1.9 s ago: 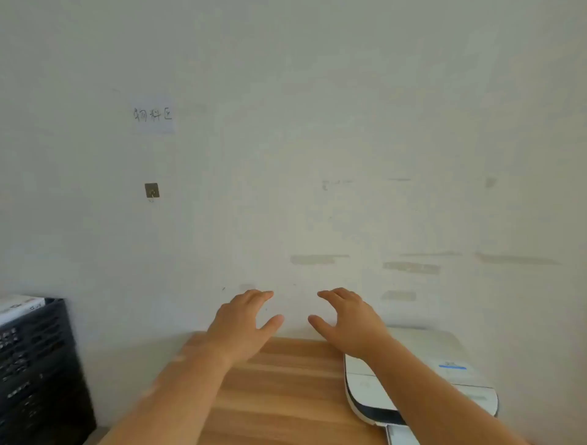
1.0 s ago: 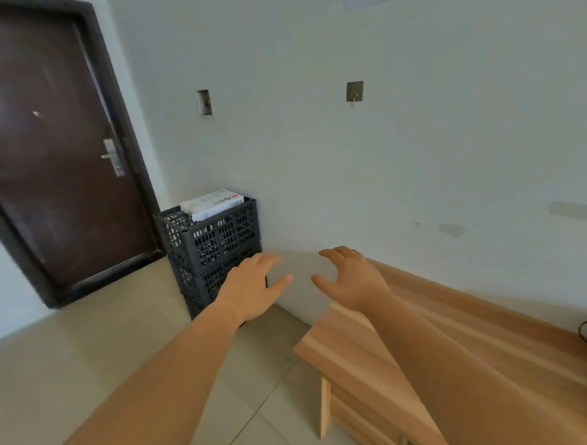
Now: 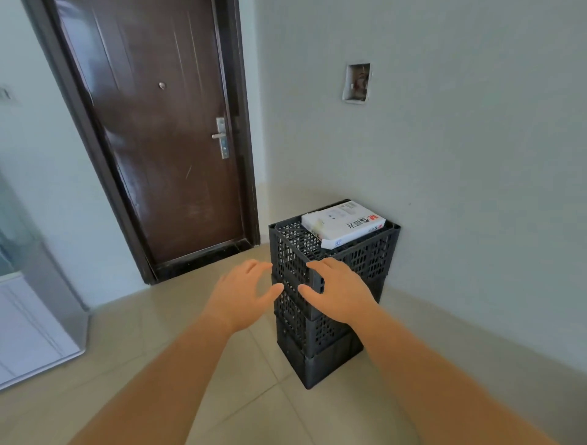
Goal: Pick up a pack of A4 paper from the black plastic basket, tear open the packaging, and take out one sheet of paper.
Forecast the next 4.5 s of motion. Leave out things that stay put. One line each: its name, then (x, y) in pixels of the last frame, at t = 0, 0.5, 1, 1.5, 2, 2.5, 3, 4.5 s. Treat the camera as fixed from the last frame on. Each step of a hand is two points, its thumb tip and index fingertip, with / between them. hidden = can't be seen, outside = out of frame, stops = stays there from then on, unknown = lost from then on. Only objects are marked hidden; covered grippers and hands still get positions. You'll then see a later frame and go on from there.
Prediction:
white M&G A4 paper pack: (343, 223) (343, 223) (343, 223) (343, 223) (343, 223) (339, 221) (337, 225) (334, 216)
left hand: (281, 282)/(272, 262) (243, 216)/(238, 206) (262, 193)/(262, 187) (300, 202)/(308, 198) (317, 206)/(324, 203) (315, 208)/(324, 206) (314, 219)/(324, 214) (312, 221)/(316, 223)
right hand: (300, 283)/(308, 261) (258, 221)/(264, 211) (280, 197)/(289, 193) (312, 210)/(327, 210) (317, 220)/(325, 223) (316, 222)/(316, 226) (302, 235)/(300, 241) (315, 228)/(326, 222)

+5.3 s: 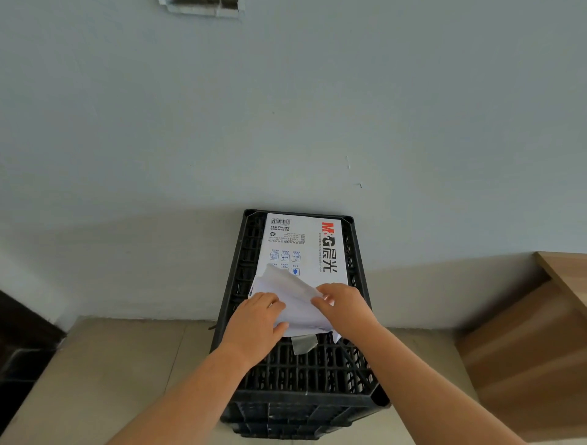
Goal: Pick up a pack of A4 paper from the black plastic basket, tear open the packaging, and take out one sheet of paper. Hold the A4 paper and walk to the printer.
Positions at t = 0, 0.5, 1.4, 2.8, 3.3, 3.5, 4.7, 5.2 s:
white A4 paper sheet: hidden hidden (309, 343) (291, 401) outside outside (488, 297) outside
left hand: (286, 320)/(286, 304) (283, 309)/(283, 304) (262, 364)/(272, 357) (235, 413)/(247, 382) outside/(216, 440) outside (402, 310)/(422, 278) outside
right hand: (316, 297)/(314, 292) (314, 300)/(312, 296) (347, 320)/(357, 311) (345, 426)/(341, 399) outside/(346, 434) outside/(370, 437) (550, 373)/(564, 338) outside

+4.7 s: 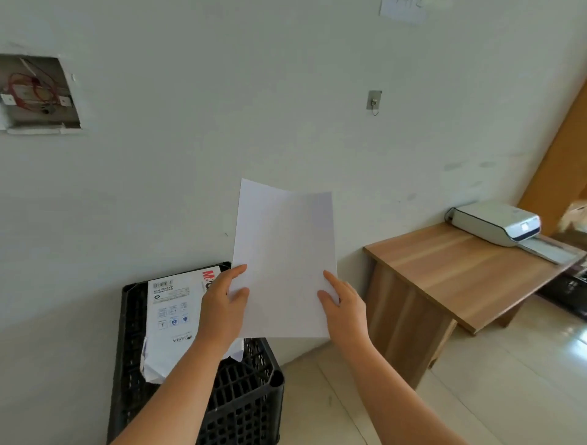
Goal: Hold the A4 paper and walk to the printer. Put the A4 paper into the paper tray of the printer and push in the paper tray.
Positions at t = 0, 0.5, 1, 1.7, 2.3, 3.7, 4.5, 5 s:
white A4 paper sheet: (284, 262) (422, 238) (533, 233) outside outside outside (583, 210) (586, 228)
left hand: (245, 288)/(249, 265) (386, 254)/(387, 234) (495, 246)/(499, 227) outside outside outside (584, 214)/(574, 209) outside/(577, 229)
right hand: (323, 289)/(326, 270) (463, 267)/(466, 251) (571, 267)/(577, 253) outside outside outside outside/(584, 209) outside/(586, 226)

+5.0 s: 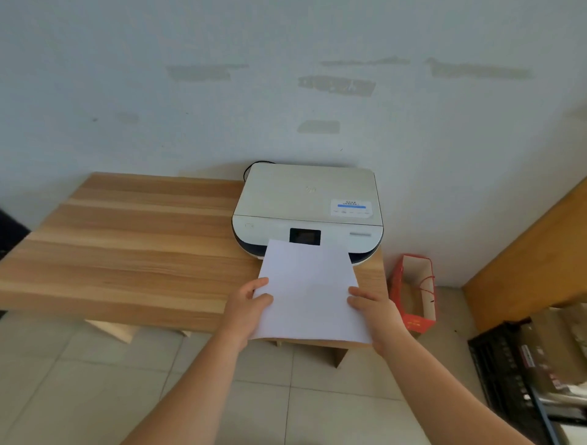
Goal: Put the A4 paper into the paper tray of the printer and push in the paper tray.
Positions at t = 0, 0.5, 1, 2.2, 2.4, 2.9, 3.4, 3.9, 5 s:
white A4 paper sheet: (310, 292) (297, 332) (299, 340) (306, 313) (305, 308) (304, 300) (304, 292) stops
left hand: (270, 297)/(269, 279) (259, 343)/(260, 323) (259, 356)/(262, 338) (267, 332)/(272, 313) (268, 322)/(273, 304) (264, 309)/(269, 297) (263, 295)/(269, 283) (269, 290)/(270, 280) (277, 309)/(294, 284)
right hand: (348, 302)/(348, 291) (334, 346)/(333, 336) (337, 360)/(336, 346) (341, 334)/(339, 320) (339, 325)/(338, 312) (341, 311)/(336, 301) (340, 296)/(335, 286) (342, 292)/(338, 283) (316, 315)/(311, 288)

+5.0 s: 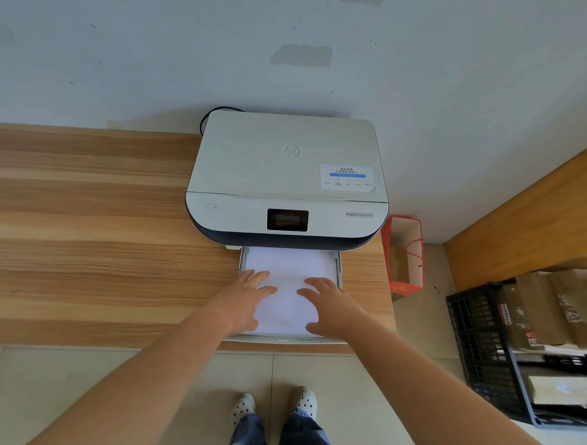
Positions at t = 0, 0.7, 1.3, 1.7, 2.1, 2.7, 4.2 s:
left hand: (255, 317)/(276, 281) (261, 330)/(279, 288) (262, 333)/(281, 293) (262, 333)/(282, 294) (261, 332)/(282, 295) (254, 294)/(261, 264) (242, 273)/(240, 284)
right hand: (306, 322)/(298, 286) (307, 335)/(299, 289) (308, 337)/(300, 289) (307, 336)/(300, 289) (307, 338)/(301, 291) (330, 274)/(332, 265) (344, 278)/(340, 285)

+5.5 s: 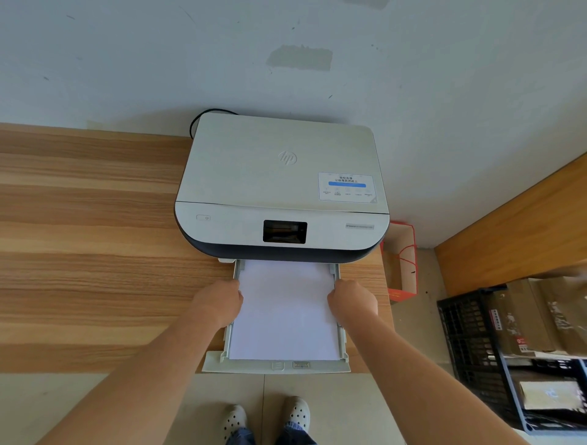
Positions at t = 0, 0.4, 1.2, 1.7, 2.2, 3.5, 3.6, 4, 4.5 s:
white A4 paper sheet: (285, 309) (285, 309) (285, 309) (285, 299) (284, 284) (286, 267) (286, 266) hidden hidden
light grey printer paper tray: (284, 317) (284, 317) (285, 314) (285, 304) (284, 289) (286, 272) (286, 271) (286, 265) (285, 265)
left hand: (237, 290)/(236, 292) (256, 304)/(246, 302) (254, 376)/(256, 332) (257, 355)/(254, 301) (261, 313)/(261, 266) (258, 279)/(257, 235) (258, 278)/(257, 235) (261, 268)/(256, 237) (259, 268)/(256, 237)
right hand: (346, 294)/(339, 293) (323, 298)/(332, 301) (300, 365)/(299, 316) (303, 347)/(306, 294) (304, 317)/(306, 266) (306, 278)/(312, 232) (306, 276)/(311, 232) (314, 267)/(312, 231) (313, 266)/(311, 231)

